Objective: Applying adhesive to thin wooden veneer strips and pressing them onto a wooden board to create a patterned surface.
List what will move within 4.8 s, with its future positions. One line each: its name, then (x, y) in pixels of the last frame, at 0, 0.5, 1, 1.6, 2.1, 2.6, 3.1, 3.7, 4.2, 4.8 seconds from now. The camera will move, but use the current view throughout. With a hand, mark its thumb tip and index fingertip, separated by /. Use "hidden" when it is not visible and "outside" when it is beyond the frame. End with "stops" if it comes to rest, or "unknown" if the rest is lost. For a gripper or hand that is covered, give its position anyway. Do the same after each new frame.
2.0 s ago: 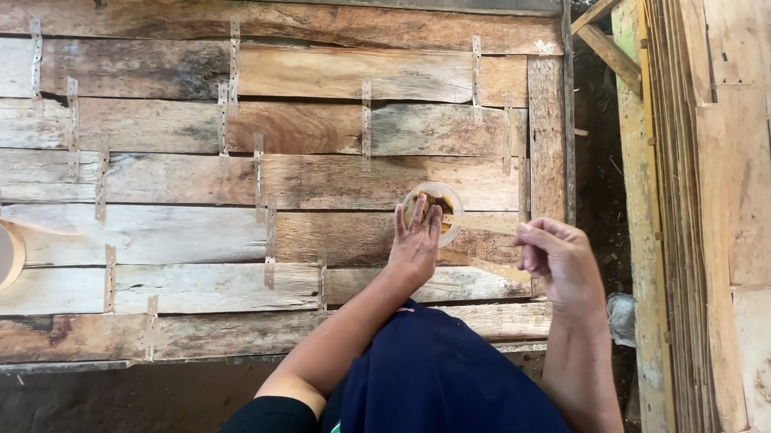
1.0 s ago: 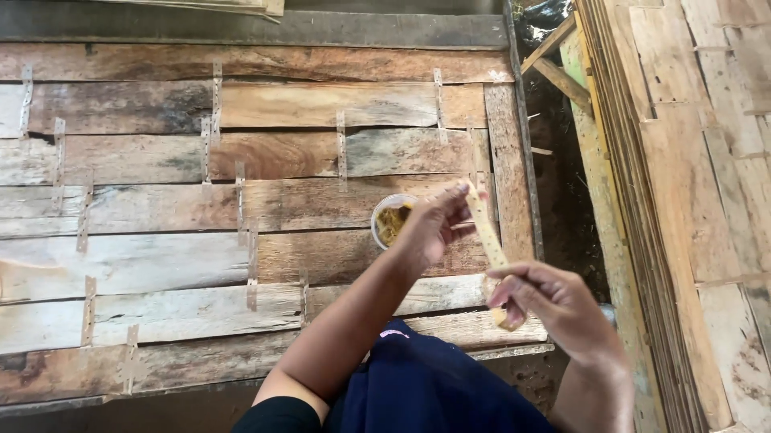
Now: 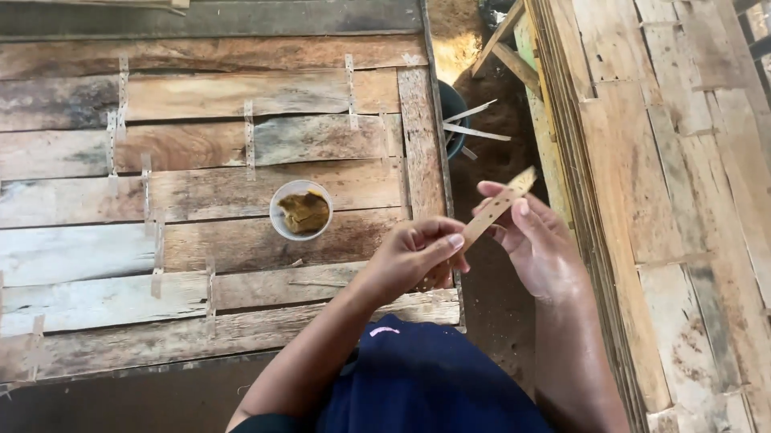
long perforated paper tape strip: (488, 216) (535, 203) (509, 195) (413, 161) (407, 148) (408, 145) (408, 149) (409, 150) (405, 150) (408, 167)
left hand: (459, 238)/(471, 235) (478, 247)/(481, 248) (460, 320)/(464, 328) (410, 260)/(417, 264) (413, 203)/(421, 211) stops
right hand: (519, 201)/(486, 188) (595, 173)/(584, 159) (569, 74)/(579, 64) (414, 66)/(418, 65) (397, 60)/(402, 58) (396, 64)/(400, 58) (397, 68)/(403, 59) (396, 52)/(410, 42) (351, 73)/(336, 49) (353, 92)/(336, 75)

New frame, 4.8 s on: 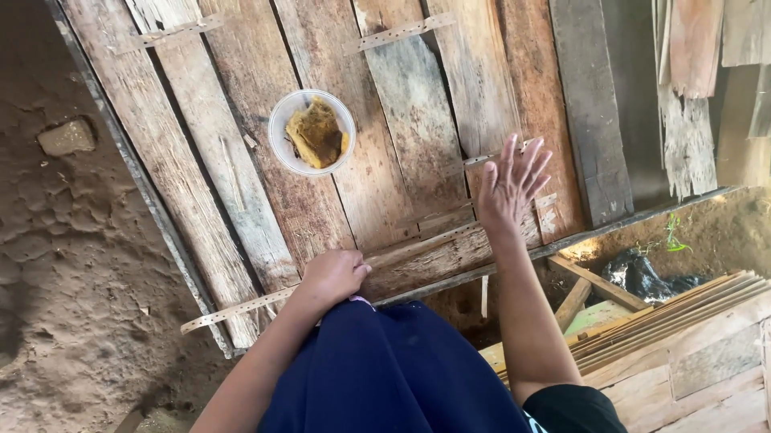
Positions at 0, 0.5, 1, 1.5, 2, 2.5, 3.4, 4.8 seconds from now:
long perforated paper tape strip: (410, 249) (406, 255) (397, 253) (391, 254) (390, 251) (374, 261) (361, 263) (361, 260)
left hand: (368, 268)/(356, 275) (369, 269)/(358, 277) (369, 267)/(360, 273) (370, 264)/(363, 268) (351, 255)/(353, 263) (281, 314)/(278, 311) (244, 304)/(246, 309) (250, 314)/(248, 308)
right hand: (493, 159)/(514, 130) (480, 162)/(507, 134) (437, 183)/(462, 151) (401, 196)/(422, 164) (402, 197)/(421, 165) (404, 197)/(423, 165) (359, 205)/(381, 177) (276, 239)/(288, 208)

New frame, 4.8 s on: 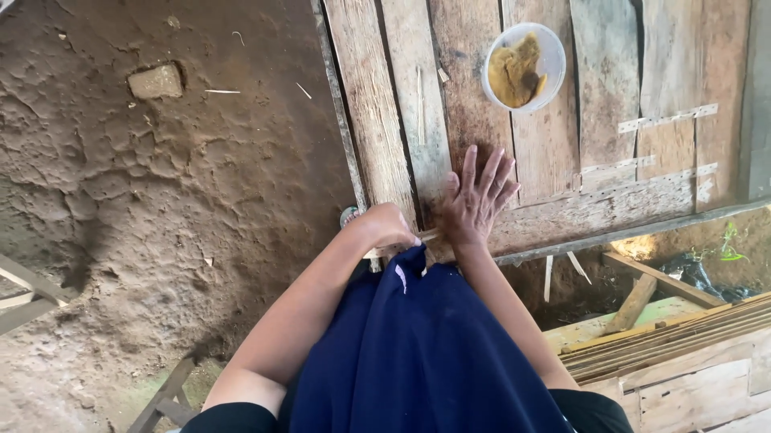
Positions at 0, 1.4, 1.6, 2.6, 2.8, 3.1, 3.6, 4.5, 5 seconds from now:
long perforated paper tape strip: (500, 213) (517, 211) (512, 210) (564, 199) stops
short perforated paper tape piece: hidden hidden hidden (447, 275) (474, 270) hidden hidden (577, 212) (575, 212)
left hand: (419, 246)/(406, 243) (379, 245)/(377, 252) (379, 249)/(377, 256) (424, 276)/(436, 270) (445, 269)/(457, 264) (460, 261)/(472, 251) (473, 249)/(475, 246) (554, 226)/(588, 209) (552, 229)/(586, 206)
right hand: (454, 175)/(472, 145) (415, 183)/(443, 164) (406, 185)/(440, 165) (520, 225)/(533, 207) (483, 221)/(541, 190) (513, 211)/(583, 171) (580, 192)/(652, 153) (684, 112)/(733, 89) (760, 139)/outside

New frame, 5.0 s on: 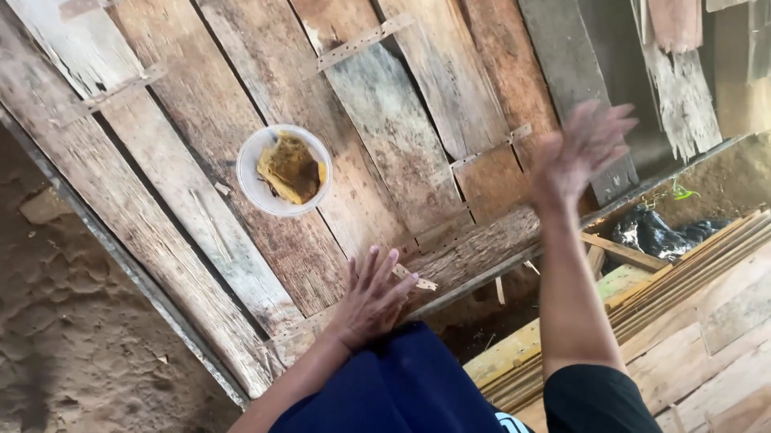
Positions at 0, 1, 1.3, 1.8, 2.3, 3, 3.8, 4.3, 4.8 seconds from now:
short perforated paper tape piece: (414, 278) (281, 311) (233, 340) (211, 356) (313, 354) (357, 302) (365, 290) (366, 290) (369, 282)
left hand: (403, 297)/(415, 275) (278, 328)/(280, 313) (220, 360)/(220, 346) (215, 371)/(215, 354) (310, 363)/(321, 334) (351, 326)/(343, 278) (353, 297)/(344, 284) (340, 298)/(341, 283) (356, 291)/(334, 269)
right hand: (579, 145)/(599, 96) (347, 230)/(353, 192) (299, 254)/(306, 222) (211, 347)/(217, 330) (312, 365)/(314, 362) (375, 301)/(382, 299) (378, 278)/(389, 278) (379, 278)/(389, 278) (385, 276)/(413, 267)

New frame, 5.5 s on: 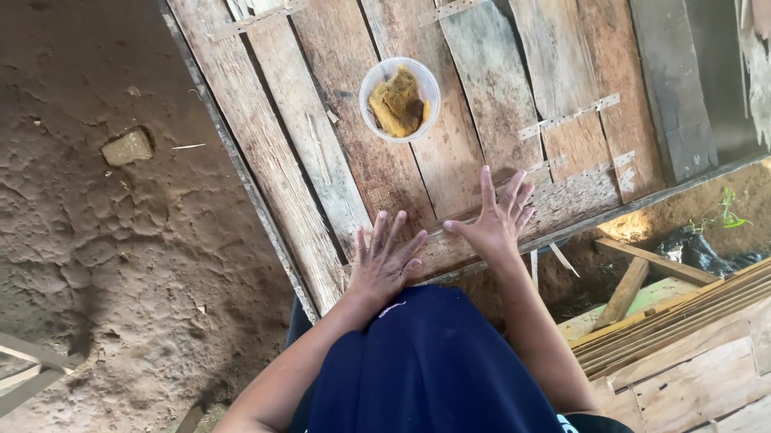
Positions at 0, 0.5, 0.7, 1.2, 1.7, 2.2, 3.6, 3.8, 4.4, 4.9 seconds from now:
plastic cup with yellow sponge: (400, 100) (400, 100) (400, 100) (400, 100) (400, 100) (400, 100) (388, 85) outside outside outside
left hand: (419, 261)/(425, 233) (430, 264)/(435, 231) (422, 255)/(420, 218) (315, 276)/(318, 247) (231, 279)/(244, 260) (198, 215)/(219, 204) outside outside outside outside
right hand: (444, 231)/(486, 168) (519, 160)/(560, 127) (488, 148)/(525, 116) (422, 188)/(453, 168) (319, 172)/(324, 175) (333, 143)/(333, 139) (355, 74)/(375, 71) outside outside outside

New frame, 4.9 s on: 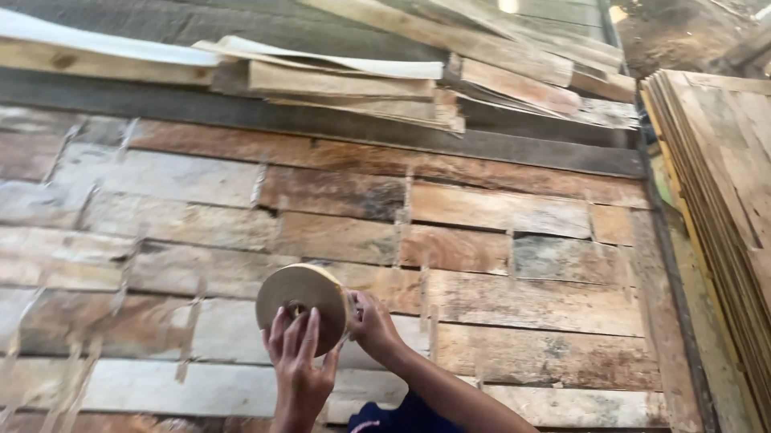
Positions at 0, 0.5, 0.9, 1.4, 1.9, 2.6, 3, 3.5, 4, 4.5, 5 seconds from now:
plastic cup with yellow sponge: (352, 313) (518, 186) (553, 143) (551, 143) (551, 143) hidden hidden hidden hidden hidden hidden
roll of brown paper tape: (301, 309) (479, 179) (486, 141) (487, 138) (487, 138) hidden hidden hidden hidden hidden hidden
left hand: (337, 342)/(315, 313) (505, 218)/(499, 181) (502, 171)/(502, 143) (515, 176)/(507, 145) (406, 375)/(409, 357) outside outside outside outside outside outside
right hand: (349, 317)/(341, 306) (522, 202)/(532, 195) (556, 155)/(564, 159) (556, 184)/(567, 178) (439, 397)/(435, 396) outside outside outside outside outside outside

